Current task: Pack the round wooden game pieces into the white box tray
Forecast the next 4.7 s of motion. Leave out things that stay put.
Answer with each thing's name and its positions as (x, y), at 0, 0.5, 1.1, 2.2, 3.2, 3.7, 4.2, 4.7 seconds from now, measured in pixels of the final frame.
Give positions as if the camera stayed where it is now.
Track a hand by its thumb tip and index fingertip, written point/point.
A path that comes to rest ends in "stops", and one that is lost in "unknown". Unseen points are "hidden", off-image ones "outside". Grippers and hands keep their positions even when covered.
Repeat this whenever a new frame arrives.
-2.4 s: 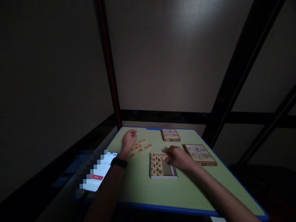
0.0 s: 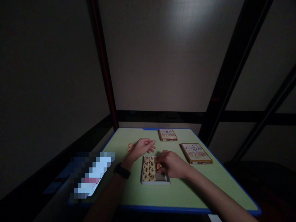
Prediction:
round wooden piece with red character: hidden hidden hidden hidden hidden (157, 151) (159, 164) (159, 162)
left hand: (157, 141)/(154, 145) (158, 143)/(155, 147) (159, 144)/(156, 148) (155, 140)/(153, 144) (138, 142)/(139, 141) (158, 155)/(159, 148) (158, 167)/(159, 155) (156, 152)/(157, 145)
right hand: (159, 172)/(160, 169) (162, 170)/(159, 166) (159, 167)/(156, 164) (160, 165)/(159, 166) (158, 156)/(160, 158) (160, 157)/(154, 148) (158, 172)/(155, 166) (160, 167)/(159, 163)

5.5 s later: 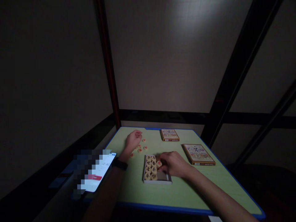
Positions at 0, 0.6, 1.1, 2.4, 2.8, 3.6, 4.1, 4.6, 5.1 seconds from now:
round wooden piece with red character: (144, 140) (144, 140) (144, 140) (148, 140) (156, 144) stops
left hand: (140, 136)/(142, 133) (144, 143)/(146, 142) (137, 139)/(140, 136) (140, 144)/(141, 145) (141, 146)/(144, 144) (142, 146)/(142, 146) (142, 146)/(142, 146) (142, 148)/(142, 146) (140, 149)/(140, 148)
right hand: (159, 169)/(159, 163) (167, 145)/(165, 146) (165, 147)/(162, 148) (151, 142)/(147, 142) (158, 144)/(153, 143) (154, 146)/(156, 145) (155, 146)/(155, 145) (157, 146)/(154, 144) (157, 146)/(154, 144)

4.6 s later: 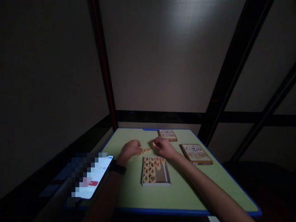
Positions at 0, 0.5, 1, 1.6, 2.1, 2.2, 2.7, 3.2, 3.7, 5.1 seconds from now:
round wooden piece with red character: (154, 144) (154, 145) (152, 144) (152, 146) (159, 156) (162, 164) hidden hidden hidden hidden
round wooden piece with red character: (140, 149) (138, 149) (146, 144) (151, 145) (159, 157) (162, 165) stops
round wooden piece with red character: hidden hidden hidden hidden hidden hidden hidden hidden (134, 150) (148, 146)
round wooden piece with red character: hidden hidden hidden hidden hidden hidden hidden hidden (144, 151) (153, 146)
left hand: (140, 150)/(140, 148) (138, 150)/(138, 150) (147, 145)/(146, 144) (155, 146)/(152, 143) (156, 149)/(156, 143) (156, 144)/(154, 144) (156, 145)/(155, 149) (155, 145)/(155, 150) (130, 141)/(131, 143) (150, 149)/(149, 147)
right hand: (155, 147)/(152, 145) (155, 147)/(152, 145) (152, 147)/(150, 145) (152, 147)/(150, 144) (160, 157)/(157, 155) (164, 164)/(161, 161) (169, 167)/(164, 165) (165, 170)/(162, 165) (159, 157)/(154, 155) (153, 148)/(150, 147)

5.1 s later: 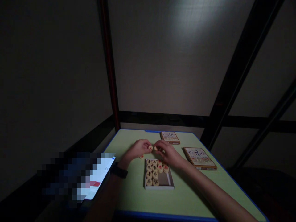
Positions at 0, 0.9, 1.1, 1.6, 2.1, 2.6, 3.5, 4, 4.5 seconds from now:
round wooden piece with red character: (150, 148) (154, 153) (154, 156) (162, 175) (166, 178) (162, 175) (161, 174) stops
round wooden piece with red character: (156, 149) (156, 153) (156, 156) (161, 174) (163, 178) hidden hidden hidden hidden
left hand: (152, 151)/(152, 149) (156, 155)/(156, 152) (156, 158)/(157, 154) (157, 148)/(156, 145) (157, 147)/(155, 149) (157, 151)/(152, 158) (159, 151)/(153, 157) (158, 152)/(152, 158) (138, 139)/(138, 142)
right hand: (156, 150)/(153, 149) (154, 155)/(151, 151) (153, 157)/(150, 153) (162, 181)/(159, 176) (167, 181)/(161, 176) (163, 177)/(159, 175) (162, 182)/(158, 172) (163, 179)/(159, 178) (165, 177)/(158, 173)

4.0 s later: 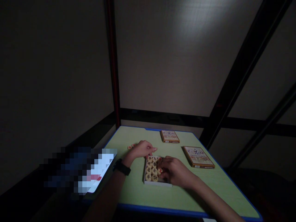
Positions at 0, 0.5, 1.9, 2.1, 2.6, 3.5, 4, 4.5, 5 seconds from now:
round wooden piece with red character: hidden (151, 149) (151, 149) (150, 148) (146, 147) (156, 148) (161, 149) (159, 154) (166, 170)
round wooden piece with red character: hidden hidden (143, 148) (143, 148) (140, 147) (154, 148) (157, 150) (157, 154) (166, 170)
left hand: (158, 150)/(152, 155) (139, 137)/(139, 140) (138, 150)/(143, 147) (137, 150)/(143, 147) (138, 150)/(142, 150) (158, 145)/(156, 148) (158, 154)/(161, 150) (160, 162)/(161, 158) (159, 158)/(162, 148)
right hand: (162, 176)/(158, 174) (164, 173)/(158, 170) (154, 150)/(150, 151) (153, 148)/(149, 149) (149, 149)/(143, 148) (155, 148)/(153, 145) (160, 151)/(160, 149) (158, 158)/(157, 155) (165, 172)/(165, 168)

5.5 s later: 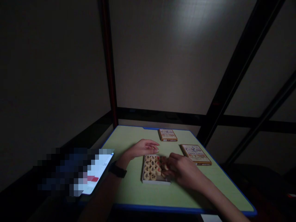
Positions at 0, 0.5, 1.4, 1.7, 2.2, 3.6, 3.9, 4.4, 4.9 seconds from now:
round wooden piece with red character: hidden hidden hidden (137, 148) (137, 148) (157, 147) (156, 147) (157, 145) (156, 144)
round wooden piece with red character: hidden hidden hidden (134, 154) (134, 153) (135, 146) (143, 140) (151, 143) (151, 144)
left hand: (158, 153)/(159, 147) (158, 152)/(158, 148) (152, 144)/(152, 142) (137, 146)/(135, 145) (131, 158)/(132, 153) (135, 147)/(134, 149) (143, 141)/(145, 142) (152, 145)/(153, 144) (153, 146)/(154, 143)
right hand: (169, 170)/(166, 168) (167, 173)/(163, 170) (167, 173)/(160, 167) (157, 156)/(153, 155) (139, 150)/(136, 150) (159, 150)/(152, 145) (155, 151)/(151, 147) (155, 145)/(154, 142) (156, 144)/(154, 142)

